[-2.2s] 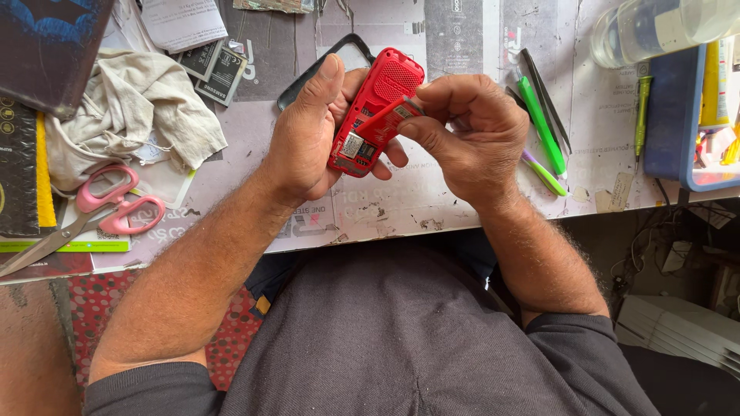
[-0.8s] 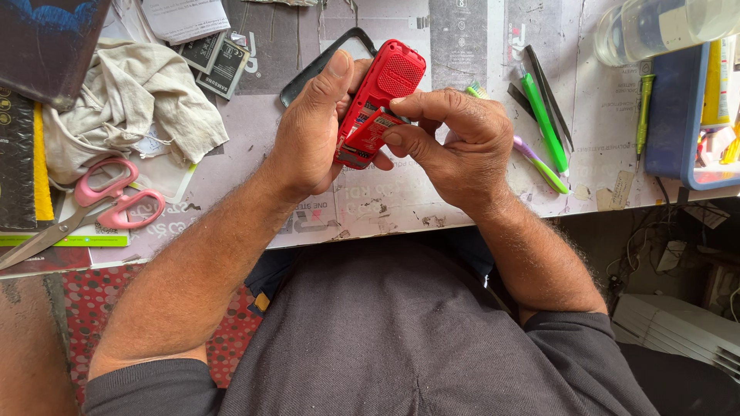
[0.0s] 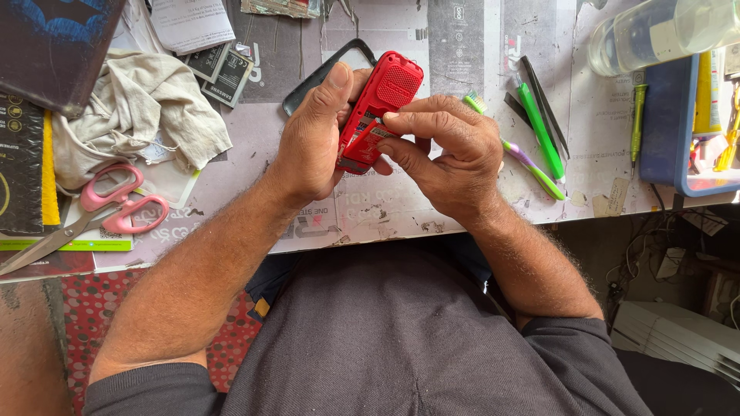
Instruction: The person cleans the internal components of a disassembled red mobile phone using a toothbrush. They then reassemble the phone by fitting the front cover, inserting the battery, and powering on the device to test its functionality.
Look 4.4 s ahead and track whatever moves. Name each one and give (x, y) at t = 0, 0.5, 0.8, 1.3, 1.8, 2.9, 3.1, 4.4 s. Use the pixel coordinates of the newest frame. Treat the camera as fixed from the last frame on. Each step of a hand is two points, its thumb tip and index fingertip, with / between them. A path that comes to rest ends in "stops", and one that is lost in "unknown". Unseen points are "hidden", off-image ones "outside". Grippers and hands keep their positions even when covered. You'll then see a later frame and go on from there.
red and black keypad mobile phone: (379, 112) (376, 112) (376, 111) (359, 104) (356, 93) (394, 89) stops
red phone battery: (369, 142) (365, 137) (364, 137) (355, 127) hidden hidden hidden hidden
left hand: (329, 68)/(396, 82) (333, 72)/(398, 85) (357, 85)/(397, 92) (334, 68)/(388, 62) (379, 95)/(359, 65) (377, 118)/(390, 50) (381, 114)/(383, 49) (387, 106)/(387, 44)
right hand: (378, 144)/(387, 123) (373, 136)/(377, 111) (373, 134)/(379, 112) (378, 149)/(412, 107) (387, 145)/(386, 120) (420, 120)/(415, 112) stops

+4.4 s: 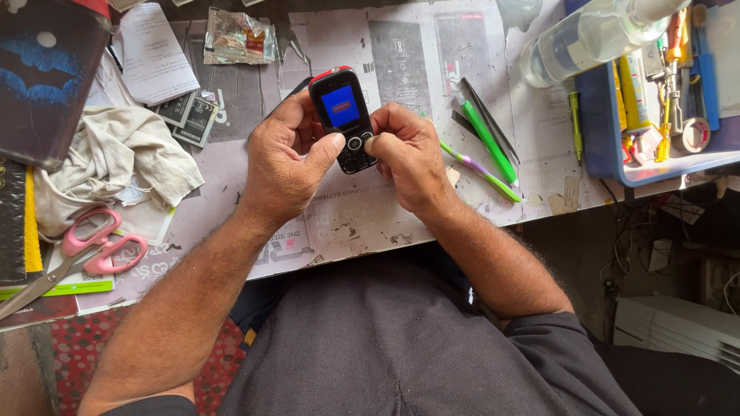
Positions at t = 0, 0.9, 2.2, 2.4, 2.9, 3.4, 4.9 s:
left hand: (339, 140)/(333, 89) (340, 136)/(333, 94) (330, 129)/(333, 96) stops

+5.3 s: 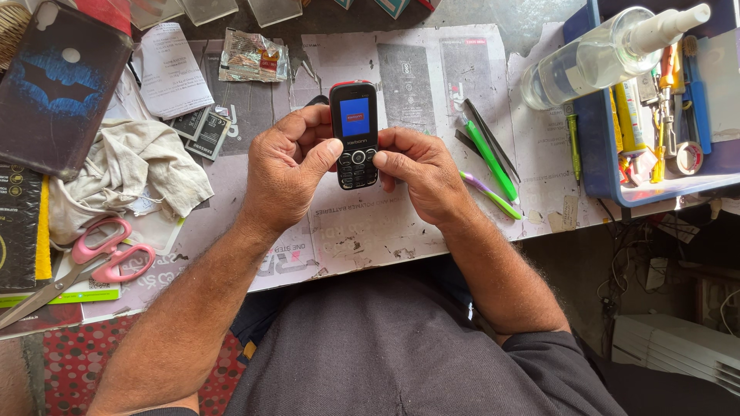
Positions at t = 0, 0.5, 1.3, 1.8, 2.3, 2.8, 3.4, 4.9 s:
red and black keypad mobile phone: (355, 135) (352, 136) (358, 140) (362, 144) stops
left hand: (337, 146)/(338, 113) (340, 149)/(341, 114) (347, 153)/(346, 122) (352, 160)/(351, 121) stops
right hand: (380, 156)/(369, 145) (379, 156)/(366, 145) (367, 171)/(357, 154) (371, 173)/(358, 151) stops

